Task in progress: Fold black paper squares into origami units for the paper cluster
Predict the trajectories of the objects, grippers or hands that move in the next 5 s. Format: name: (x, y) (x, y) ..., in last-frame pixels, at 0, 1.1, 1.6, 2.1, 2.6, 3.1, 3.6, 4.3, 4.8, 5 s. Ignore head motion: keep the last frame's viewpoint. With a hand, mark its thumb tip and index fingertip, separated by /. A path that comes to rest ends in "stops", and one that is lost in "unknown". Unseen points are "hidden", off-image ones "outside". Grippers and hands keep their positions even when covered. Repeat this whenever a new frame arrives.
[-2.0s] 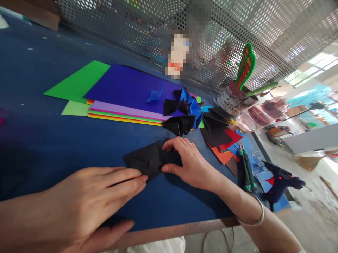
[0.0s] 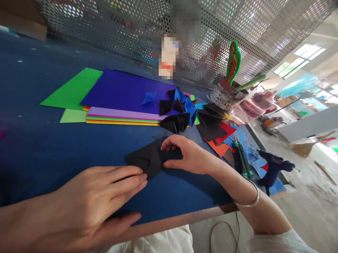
black folded origami unit: (149, 159) (148, 158) (150, 159) (145, 164) (149, 146) (153, 142) (154, 142) (156, 141) (156, 137) (156, 138)
left hand: (134, 200)/(146, 188) (131, 206)/(147, 192) (128, 193)/(144, 189) (132, 154)/(145, 147) (148, 142)/(147, 133) (149, 150)/(145, 133) (149, 154)/(149, 134) (150, 157)/(147, 127) (140, 141)/(141, 122) (141, 145)/(154, 134)
right hand: (166, 164)/(163, 152) (159, 169)/(162, 151) (162, 150)/(160, 153) (153, 173)/(152, 167) (164, 150)/(158, 150) (160, 150)/(159, 144) (163, 145)/(161, 149) (166, 143)/(170, 155) (155, 150)/(159, 156) (156, 150)/(162, 159)

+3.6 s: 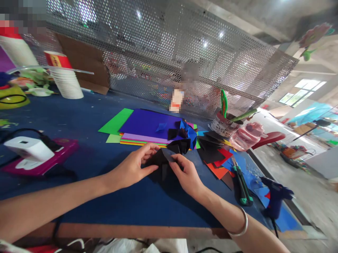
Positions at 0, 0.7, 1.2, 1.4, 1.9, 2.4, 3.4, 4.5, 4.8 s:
left hand: (158, 167)/(160, 153) (159, 169)/(159, 148) (154, 156)/(156, 143) (154, 159)/(163, 152) (156, 169)/(151, 164) (157, 161)/(154, 145) (153, 164)/(158, 152) (154, 168)/(168, 158) (154, 168)/(165, 151)
right hand: (168, 161)/(167, 166) (170, 157)/(173, 170) (163, 163)/(165, 171) (163, 164)/(167, 174) (163, 167)/(169, 175) (161, 169)/(162, 170) (164, 168)/(164, 163) (163, 168)/(164, 165) (165, 170)/(165, 172)

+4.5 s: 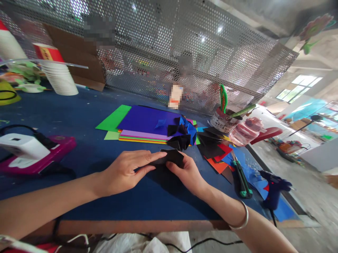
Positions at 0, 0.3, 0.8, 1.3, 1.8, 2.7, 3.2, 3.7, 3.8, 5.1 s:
black folded origami unit: (168, 158) (168, 158) (170, 159) (170, 160) (167, 160) (165, 166) (160, 161) (159, 163) (159, 165) (157, 166)
left hand: (154, 163)/(169, 154) (154, 164)/(166, 146) (153, 163)/(167, 157) (153, 165)/(166, 160) (148, 161)/(161, 163) (153, 164)/(157, 166) (155, 157)/(152, 159) (159, 166)/(157, 159) (158, 170)/(160, 163) (160, 169)/(159, 169)
right hand: (164, 164)/(165, 161) (166, 165)/(166, 168) (164, 165)/(168, 171) (163, 164)/(168, 171) (162, 168)/(167, 173) (163, 169)/(155, 166) (150, 183)/(157, 164) (162, 171)/(162, 165) (163, 170)/(161, 165) (160, 172)/(166, 181)

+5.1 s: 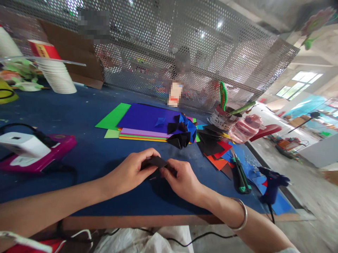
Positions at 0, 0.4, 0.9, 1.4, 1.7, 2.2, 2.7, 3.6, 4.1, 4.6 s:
left hand: (161, 167)/(159, 167) (163, 164)/(157, 170) (166, 166)/(156, 170) (165, 168)/(154, 174) (161, 165)/(161, 165) (161, 162)/(157, 161) (163, 167)/(158, 168) (157, 166)/(163, 164) (165, 163)/(163, 161) (166, 166)/(163, 165)
right hand: (161, 169)/(166, 178) (160, 166)/(170, 174) (161, 165)/(166, 174) (163, 163)/(168, 170) (160, 169)/(170, 175) (155, 175)/(154, 170) (160, 168)/(161, 173) (168, 161)/(165, 167) (167, 162)/(161, 163) (163, 164)/(161, 169)

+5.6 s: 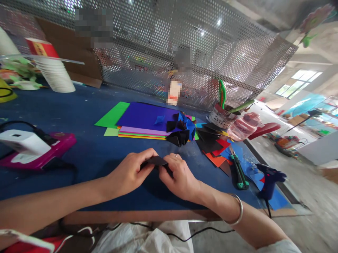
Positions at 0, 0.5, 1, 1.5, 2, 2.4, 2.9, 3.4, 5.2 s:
black folded origami unit: (157, 162) (151, 150) (158, 158) (160, 159) (159, 166) (157, 165) (157, 166) (159, 163) (158, 163)
left hand: (154, 163)/(156, 167) (161, 156)/(156, 158) unknown
right hand: (161, 167)/(165, 176) (157, 164)/(161, 165) (162, 159)/(162, 148) (164, 158)/(161, 160) (162, 162)/(159, 168) (163, 161)/(160, 169) (163, 162)/(161, 170) (164, 159)/(159, 162) (160, 168)/(156, 162)

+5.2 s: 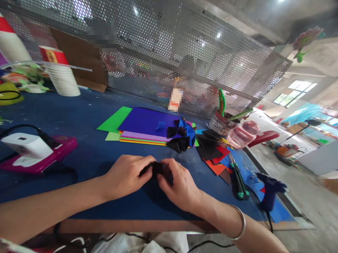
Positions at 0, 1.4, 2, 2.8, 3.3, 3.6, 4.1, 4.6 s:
black folded origami unit: (159, 169) (174, 143) (169, 132) stops
flat black paper square: (209, 150) (209, 150) (209, 150) (207, 143) (207, 138) (208, 139) (207, 140) (208, 145)
left hand: (150, 166)/(155, 167) (156, 160)/(157, 146) (157, 166)/(156, 167) (154, 167)/(155, 171) stops
right hand: (160, 174)/(157, 169) (174, 148)/(171, 149) (176, 150)/(170, 150) (206, 142)/(208, 137) (200, 149)/(201, 143) (200, 149)/(202, 143) (208, 150)/(207, 145) (206, 153)/(205, 148)

